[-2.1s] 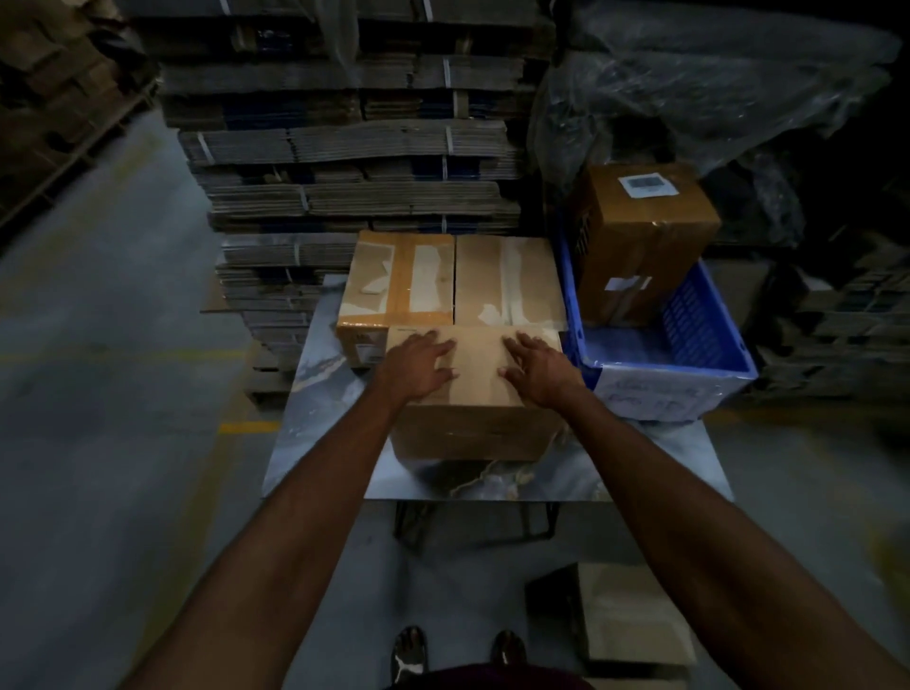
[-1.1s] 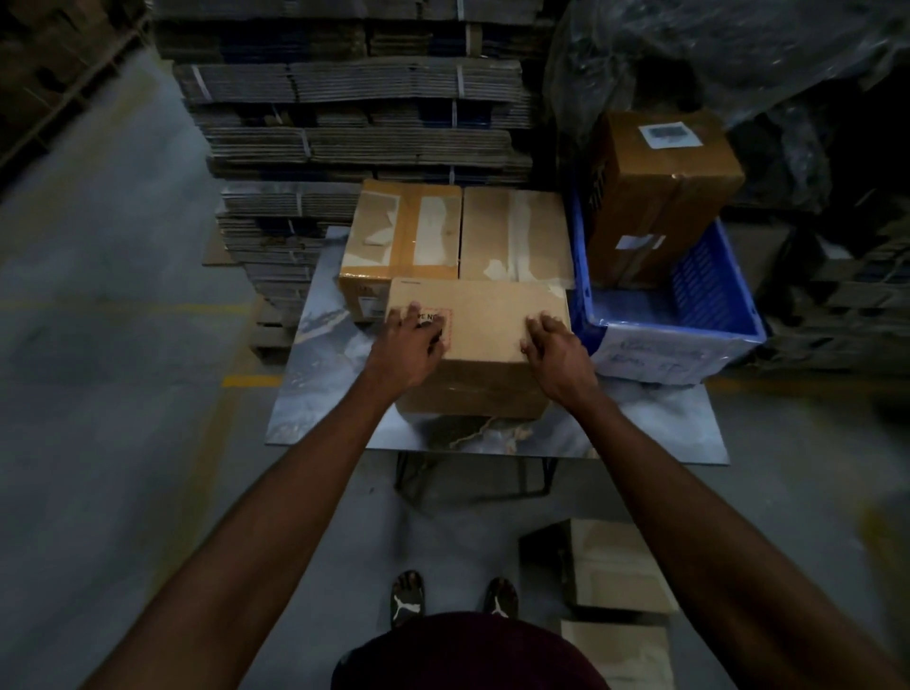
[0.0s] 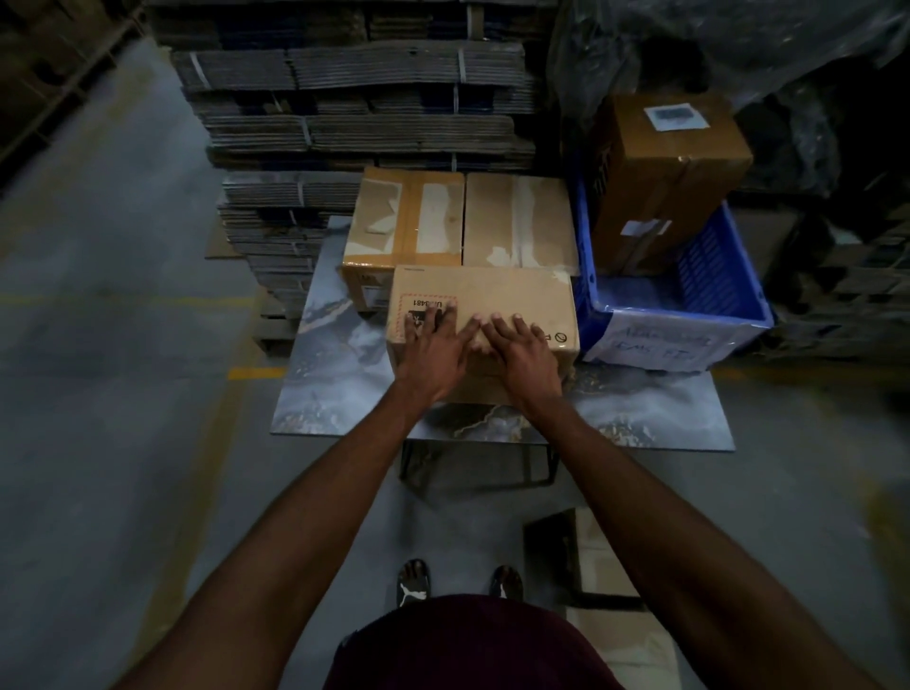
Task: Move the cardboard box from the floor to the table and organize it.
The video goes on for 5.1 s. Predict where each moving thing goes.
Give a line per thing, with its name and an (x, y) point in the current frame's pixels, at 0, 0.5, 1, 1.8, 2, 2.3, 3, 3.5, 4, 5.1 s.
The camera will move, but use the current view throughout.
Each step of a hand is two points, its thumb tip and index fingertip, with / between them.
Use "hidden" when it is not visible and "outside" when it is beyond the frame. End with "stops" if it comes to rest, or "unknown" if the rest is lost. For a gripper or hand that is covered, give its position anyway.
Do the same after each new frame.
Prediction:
taped cardboard box with barcode label and printed symbols: (482, 327) (481, 329) (480, 331) (449, 321) (444, 319) (446, 319) (483, 341) stops
left hand: (471, 344)/(475, 313) (449, 345)/(463, 317) (438, 349)/(443, 321) (489, 258)/(465, 250) (469, 260)/(449, 236) (450, 267)/(426, 209) (473, 304)/(471, 275) (469, 312)/(462, 272) (462, 334)/(464, 290) (488, 325)/(486, 274)
right hand: (493, 352)/(487, 316) (500, 353)/(495, 324) (516, 356)/(536, 319) (485, 303)/(494, 267) (521, 294)/(511, 287) (528, 307)/(545, 296) (496, 311)/(507, 277) (516, 311)/(525, 272) (512, 337)/(518, 290) (491, 310)/(497, 278)

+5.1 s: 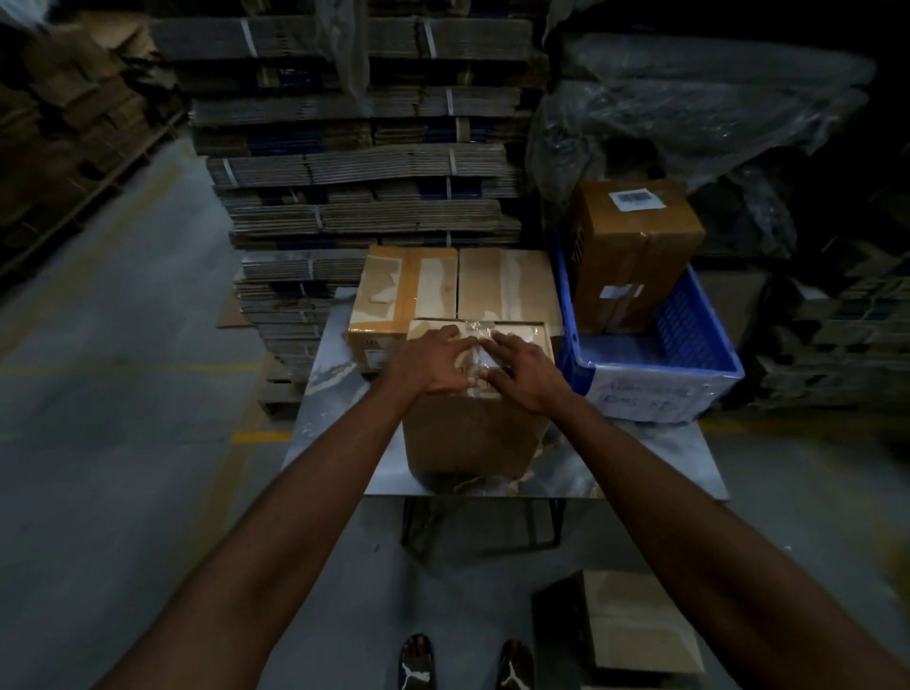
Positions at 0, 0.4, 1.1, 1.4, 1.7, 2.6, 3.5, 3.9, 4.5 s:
taped cardboard box with barcode label and printed symbols: (475, 396) (474, 397) (476, 398) (474, 399) (473, 400) (421, 384) (462, 385) (464, 391) (417, 374)
left hand: (479, 382)/(476, 337) (475, 385)/(470, 331) (459, 381)/(451, 335) (455, 385)/(446, 339) (452, 391)/(442, 345) (476, 360)/(450, 322) (393, 362)/(396, 337) (409, 384)/(402, 362) (486, 332)/(454, 314)
right hand: (480, 368)/(486, 339) (482, 369)/(493, 334) (504, 366)/(508, 331) (504, 375)/(514, 336) (500, 389)/(516, 341) (495, 384)/(498, 384) (513, 388)/(545, 374) (506, 391)/(537, 367) (497, 356)/(498, 326)

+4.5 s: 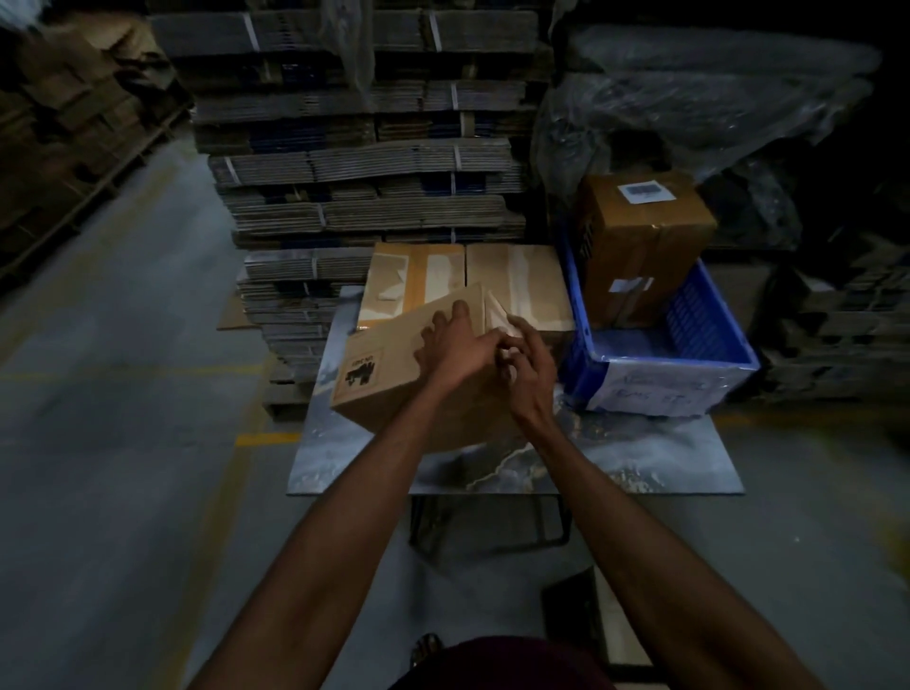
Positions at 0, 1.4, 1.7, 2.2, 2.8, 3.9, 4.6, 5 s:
taped cardboard box with barcode label and printed symbols: (434, 370) (489, 383) stops
left hand: (503, 327)/(469, 309) (479, 350)/(475, 319) (484, 352)/(474, 312) (474, 373)/(466, 323) (483, 374)/(486, 342) (494, 356)/(485, 316) (464, 366)/(448, 330) (449, 361)/(433, 338)
right hand: (515, 351)/(515, 320) (501, 351)/(504, 326) (510, 347)/(522, 317) (519, 370)/(527, 327) (504, 375)/(506, 342) (501, 349)/(504, 320) (538, 367)/(543, 330) (539, 359)/(551, 336)

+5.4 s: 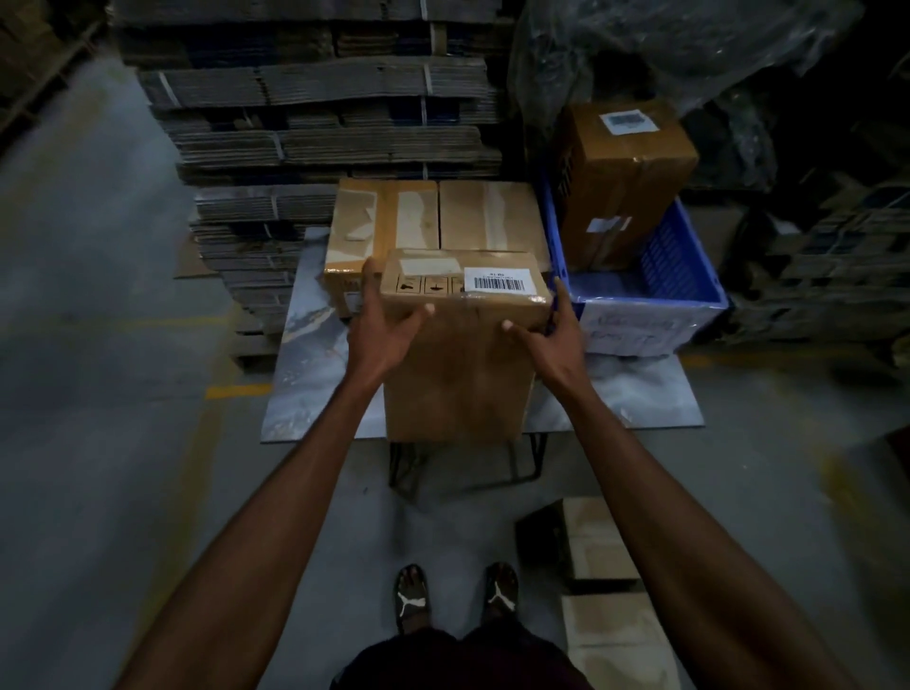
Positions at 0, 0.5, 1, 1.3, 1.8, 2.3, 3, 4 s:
taped cardboard box with barcode label and printed symbols: (461, 344) (468, 362) (467, 391) (459, 388) (480, 374) (511, 255) (507, 124) (526, 136)
left hand: (429, 303)/(366, 259) (416, 376)/(390, 331) (416, 390)/(397, 357) (429, 394)/(407, 361) (426, 339)/(403, 309) (439, 216)/(412, 189) (465, 141)/(447, 123) (483, 181)/(467, 161)
right hand: (504, 324)/(555, 284) (489, 373)/(539, 330) (491, 391)/(524, 361) (492, 393)/(532, 359) (503, 343)/(530, 305) (531, 220)/(556, 187) (530, 146)/(551, 125) (536, 180)/(552, 161)

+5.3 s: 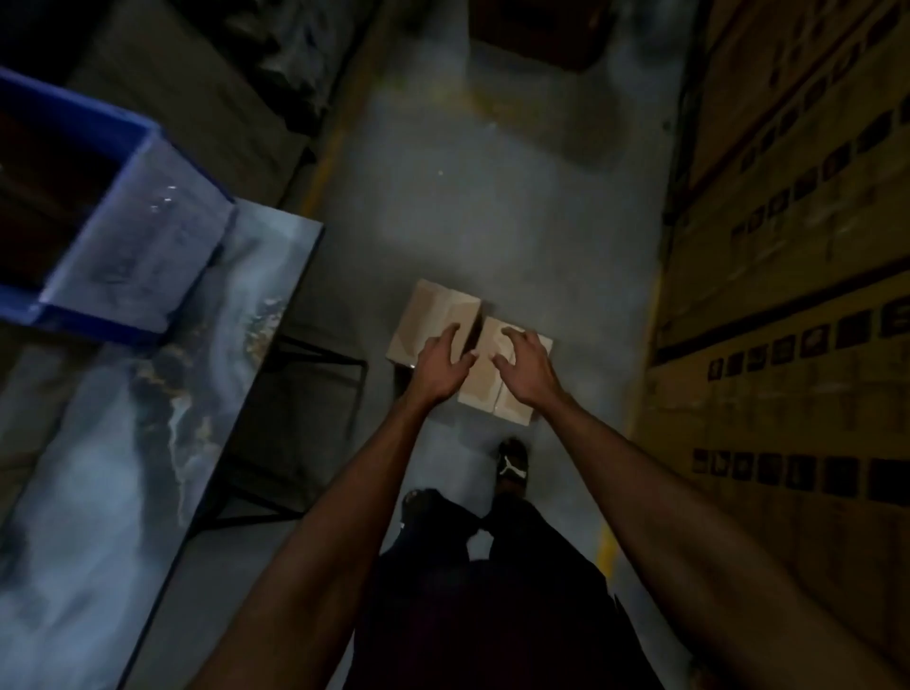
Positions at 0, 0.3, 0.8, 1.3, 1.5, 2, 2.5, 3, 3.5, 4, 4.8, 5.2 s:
plain cardboard box with torn tape marks: (505, 371) (505, 371) (507, 369) (510, 360) (518, 343) (458, 332) (237, 500) (98, 546) (90, 523) (80, 494) (78, 502) (78, 506)
left hand: (479, 353)/(454, 328) (508, 343)/(490, 330) (501, 365)/(487, 344) (500, 354)/(484, 332) (501, 334)/(485, 309) (430, 352)/(386, 321) (197, 581)/(131, 585) (63, 591)/outside (39, 569)/outside (22, 558)/outside (84, 566)/(17, 558) (77, 591)/(14, 570)
right hand: (493, 358)/(505, 337) (523, 349)/(535, 339) (517, 375)/(535, 359) (521, 360)/(542, 350) (533, 343)/(558, 328) (482, 331)/(499, 280) (240, 514)/(199, 446) (73, 557)/(40, 500) (32, 548)/(2, 510) (59, 533)/(17, 484) (94, 526)/(56, 468) (106, 508)/(65, 453)

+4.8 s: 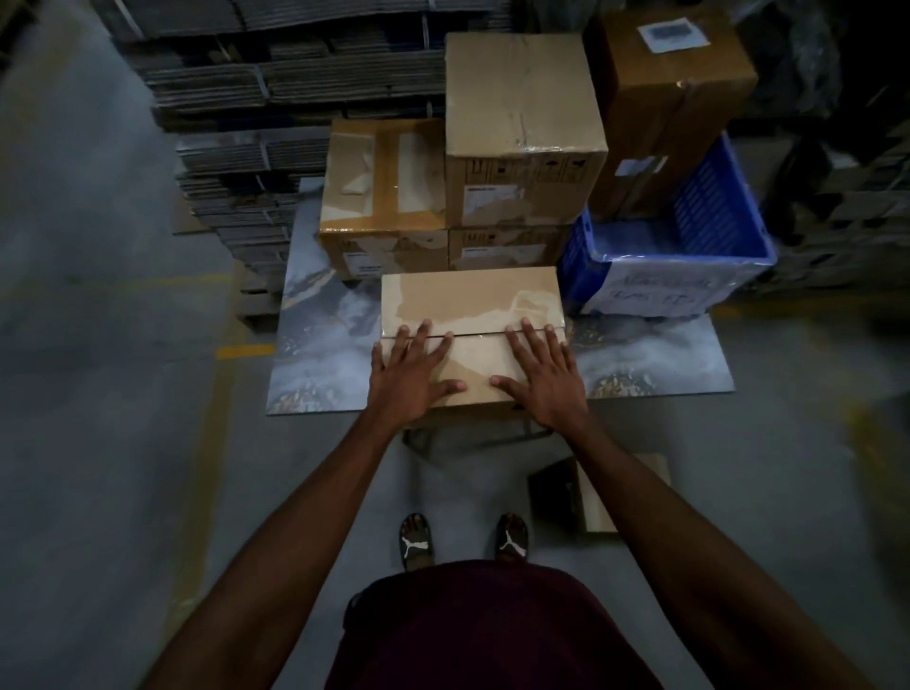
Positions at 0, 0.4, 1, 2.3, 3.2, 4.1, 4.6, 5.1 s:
left hand: (464, 382)/(445, 333) (448, 387)/(437, 335) (443, 344)/(438, 311) (475, 329)/(462, 270) (446, 323)/(422, 278) (430, 361)/(424, 332) (481, 399)/(473, 351) (463, 427)/(472, 382)
right hand: (496, 378)/(513, 328) (514, 381)/(526, 328) (515, 346)/(523, 307) (472, 322)/(481, 271) (511, 313)/(522, 272) (521, 357)/(532, 324) (490, 389)/(486, 348) (504, 413)/(487, 373)

